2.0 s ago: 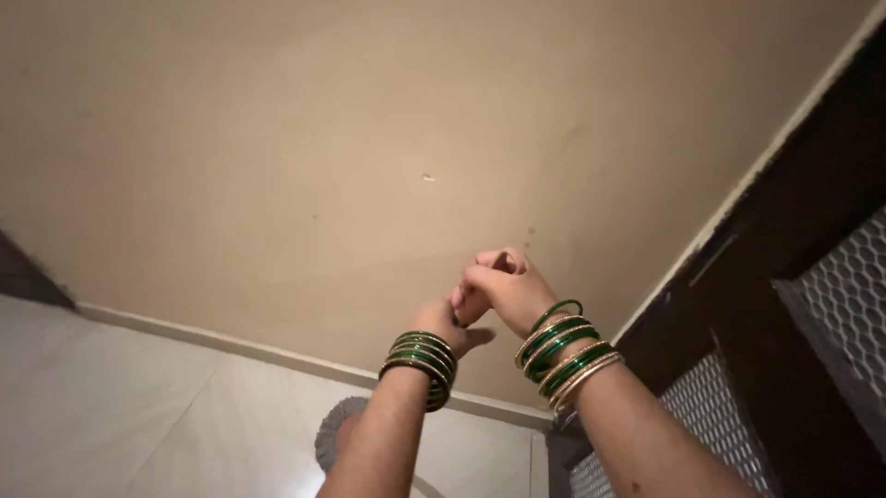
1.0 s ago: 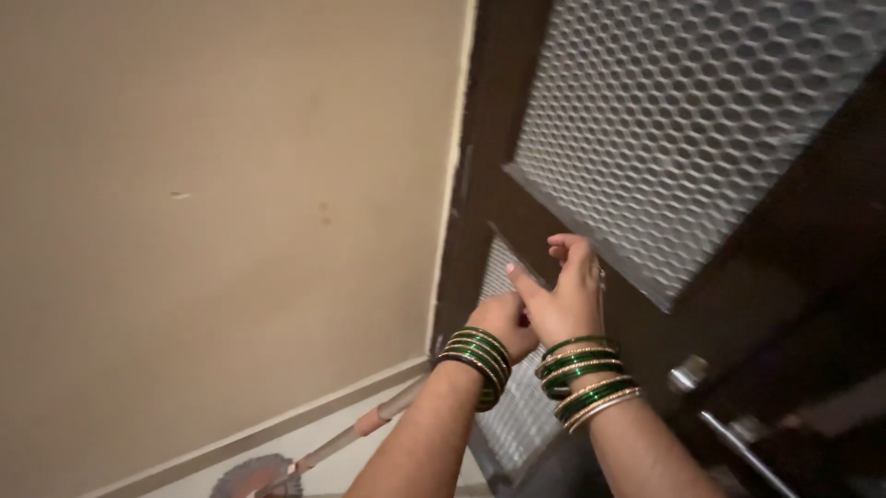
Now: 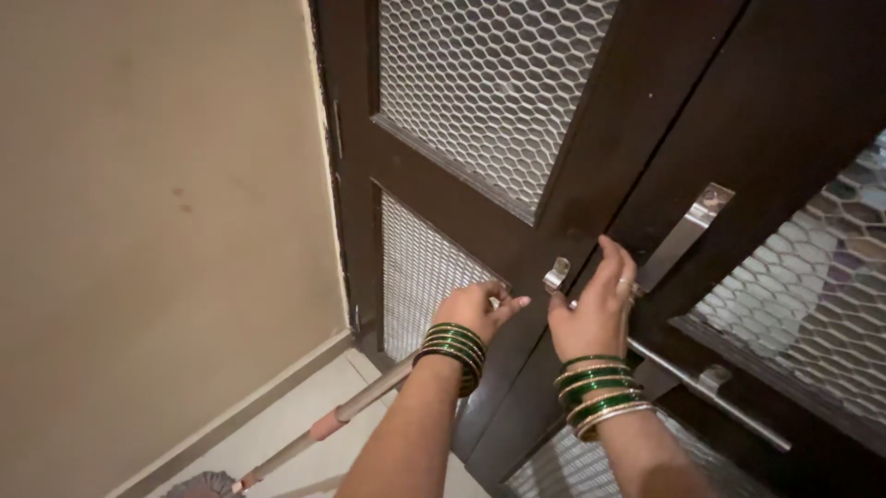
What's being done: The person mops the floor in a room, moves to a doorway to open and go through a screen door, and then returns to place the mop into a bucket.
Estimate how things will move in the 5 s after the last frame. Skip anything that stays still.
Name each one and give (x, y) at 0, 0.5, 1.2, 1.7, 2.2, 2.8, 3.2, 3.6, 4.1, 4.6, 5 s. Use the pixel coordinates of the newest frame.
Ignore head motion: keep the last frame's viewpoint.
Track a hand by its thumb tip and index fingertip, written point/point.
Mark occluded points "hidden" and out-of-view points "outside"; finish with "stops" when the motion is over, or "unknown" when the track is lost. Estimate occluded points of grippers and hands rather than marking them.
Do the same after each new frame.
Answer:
spin mop with pink and steel handle: (367, 396) (363, 404) (360, 404) (363, 408) (368, 406) (378, 405) (416, 412) (418, 417) (403, 422) (401, 421) (414, 414)
brown mesh door leaf with bolt catch: (450, 201) (450, 201) (450, 201) (450, 201) (450, 201) (450, 201) (460, 197) (469, 202) (457, 210) (442, 210) (445, 212)
brown mesh door leaf with steel handle: (734, 380) (734, 380) (734, 380) (734, 380) (743, 392) (747, 419) (782, 426) (784, 450) stops
left hand: (527, 304)/(502, 301) (524, 306)/(508, 299) (516, 303)/(509, 287) (533, 318)/(519, 316) (533, 317)/(520, 317) (546, 329)/(537, 284) (580, 360)/(581, 304) (581, 351)/(589, 333) (548, 380)/(579, 343) (551, 370)/(562, 343) (565, 357)/(564, 343)
right hand: (556, 295)/(602, 239) (551, 307)/(601, 252) (519, 295)/(554, 268) (580, 299)/(623, 280) (605, 263)/(667, 241) (588, 290)/(656, 289) (613, 309)/(693, 293) (553, 266)/(651, 231) (590, 201)/(668, 249) (562, 216)/(664, 239) (535, 214)/(635, 230)

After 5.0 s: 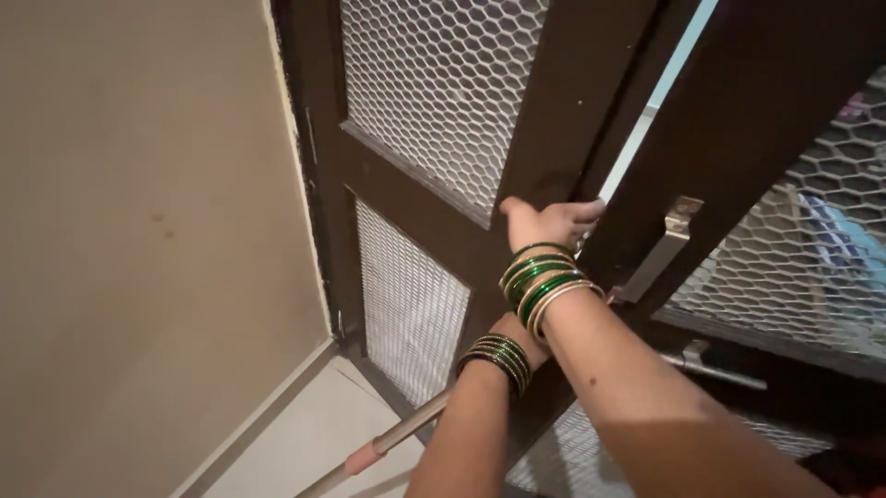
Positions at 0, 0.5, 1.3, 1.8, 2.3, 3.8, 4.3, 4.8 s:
spin mop with pink and steel handle: (407, 425) (451, 388) (414, 410) (262, 463) (104, 439) (125, 473) (206, 392) (252, 356)
brown mesh door leaf with bolt catch: (413, 210) (440, 184) (391, 197) (286, 184) (314, 268) stops
left hand: (554, 343)/(551, 328) (583, 303)/(582, 277) (561, 305)/(565, 277) (356, 311)/(330, 285) (139, 364)/(100, 361) (205, 383)/(180, 420) (256, 327)/(249, 354) (293, 301)/(287, 328)
right hand: (506, 200)/(610, 205) (515, 227)/(570, 201) (433, 231)/(420, 225) (306, 261)/(303, 260) (69, 280)/(93, 283) (120, 397)/(114, 360) (185, 335)/(179, 289) (219, 321)/(213, 291)

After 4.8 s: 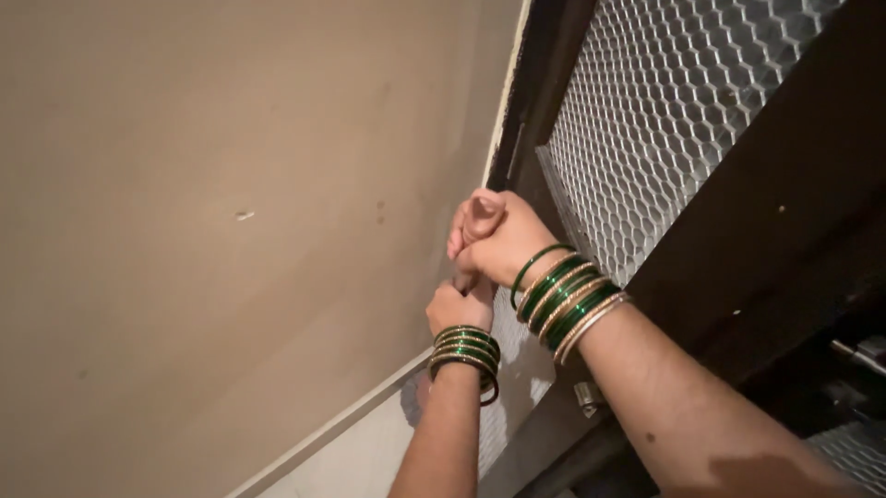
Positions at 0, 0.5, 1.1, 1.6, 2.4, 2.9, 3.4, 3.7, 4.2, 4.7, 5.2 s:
spin mop with pink and steel handle: (457, 302) (464, 302) (466, 318) (460, 318) (386, 352) (273, 423) (220, 480) (247, 468) (367, 390) (410, 371) (426, 367)
left hand: (488, 267)/(466, 289) (490, 296)/(469, 298) (485, 322)/(456, 325) (481, 338)/(458, 329) (394, 357)/(386, 346) (287, 420)/(285, 412) (234, 483)/(224, 484) (269, 468)/(248, 473) (387, 391)/(370, 392) (425, 372)/(416, 368) (445, 366)/(427, 363)
right hand: (463, 263)/(470, 237) (465, 257)/(472, 243) (458, 272)/(467, 252) (445, 266)/(449, 267) (365, 313)/(366, 304) (278, 391)/(292, 381) (223, 448)/(218, 448) (250, 428)/(249, 431) (368, 350)/(368, 351) (398, 330)/(413, 319) (415, 313)/(421, 311)

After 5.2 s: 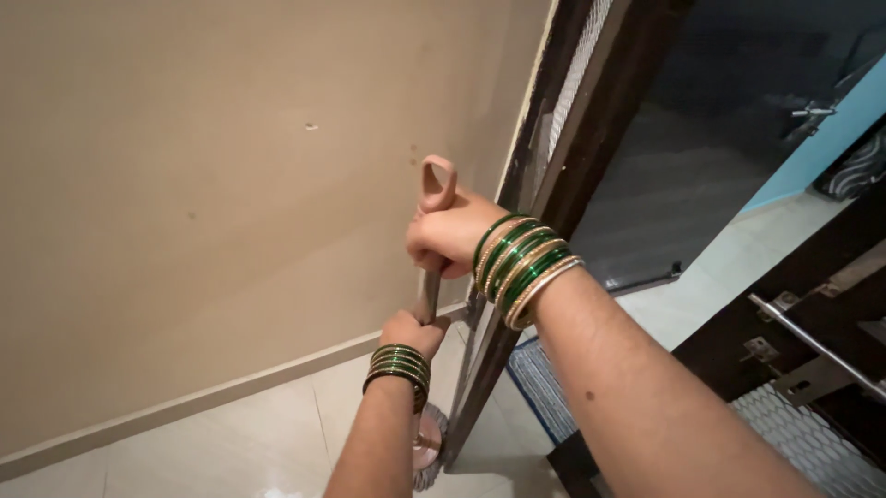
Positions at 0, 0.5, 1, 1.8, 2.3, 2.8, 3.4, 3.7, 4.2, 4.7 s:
spin mop with pink and steel handle: (425, 311) (346, 335) (256, 366) (446, 276) (449, 269) (423, 265) (378, 216) (368, 202) (361, 188) (348, 190)
brown mesh door leaf with bolt catch: (533, 196) (533, 196) (533, 196) (533, 196) (525, 163) (502, 182) (479, 157) (472, 148) (477, 146) (467, 147)
left hand: (448, 321)/(433, 317) (373, 340)/(361, 352) (288, 368)/(268, 380) (469, 292)/(458, 270) (474, 282)/(462, 262) (438, 282)/(433, 271) (394, 233)/(402, 205) (383, 215)/(386, 192) (370, 210)/(375, 197) (367, 213)/(360, 191)
right hand: (415, 248)/(421, 248) (318, 266)/(327, 262) (215, 299)/(220, 300) (455, 199)/(546, 141) (454, 191)/(592, 154) (406, 196)/(492, 150) (352, 178)/(412, 118) (340, 171)/(391, 110) (338, 178)/(368, 99) (331, 183)/(352, 94)

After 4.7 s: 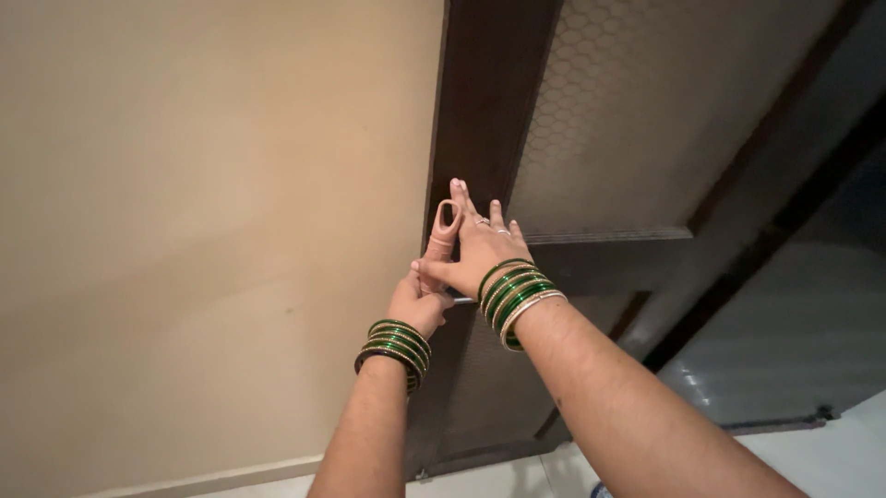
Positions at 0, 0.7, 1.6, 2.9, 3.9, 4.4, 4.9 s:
spin mop with pink and steel handle: (433, 270) (419, 277) (352, 330) outside outside hidden hidden
brown mesh door leaf with bolt catch: (588, 263) (578, 274) (602, 295) (602, 295) (602, 295) (602, 295) hidden
left hand: (449, 300)/(446, 272) (437, 303)/(426, 276) (387, 334)/(375, 347) (242, 488)/outside outside outside unknown
right hand: (419, 272)/(459, 177) (404, 284)/(440, 180) (327, 237)/(345, 252) outside/(143, 463) outside unknown

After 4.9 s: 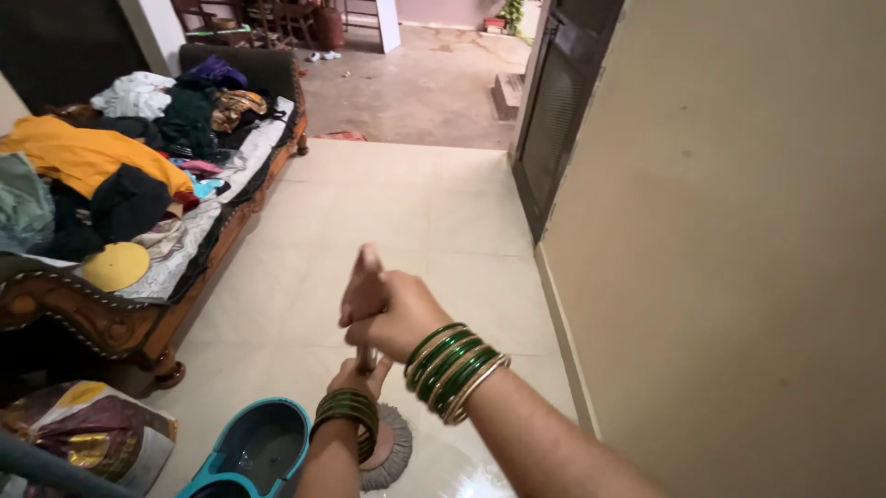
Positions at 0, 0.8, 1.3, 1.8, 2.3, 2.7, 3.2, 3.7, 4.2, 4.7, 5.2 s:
spin mop with pink and steel handle: (365, 360) (218, 309) (47, 323) outside (57, 409) (108, 464) (104, 480) (130, 495) outside outside outside
blue mop bucket: (252, 457) (252, 457) (252, 457) (252, 457) (252, 457) (252, 457) (252, 457) outside outside outside outside
left hand: (394, 351)/(370, 367) (267, 285)/(259, 289) (151, 290)/(132, 301) (83, 337)/(70, 344) (150, 371)/(125, 375) (181, 432)/(154, 415) (163, 418)/(150, 407) (176, 432)/(167, 419) (98, 458)/(145, 414) (283, 483)/(275, 467) outside
right hand: (354, 334)/(352, 319) (107, 294)/(80, 272) outside outside outside outside/(13, 489) outside/(12, 474) outside/(37, 481) outside outside outside

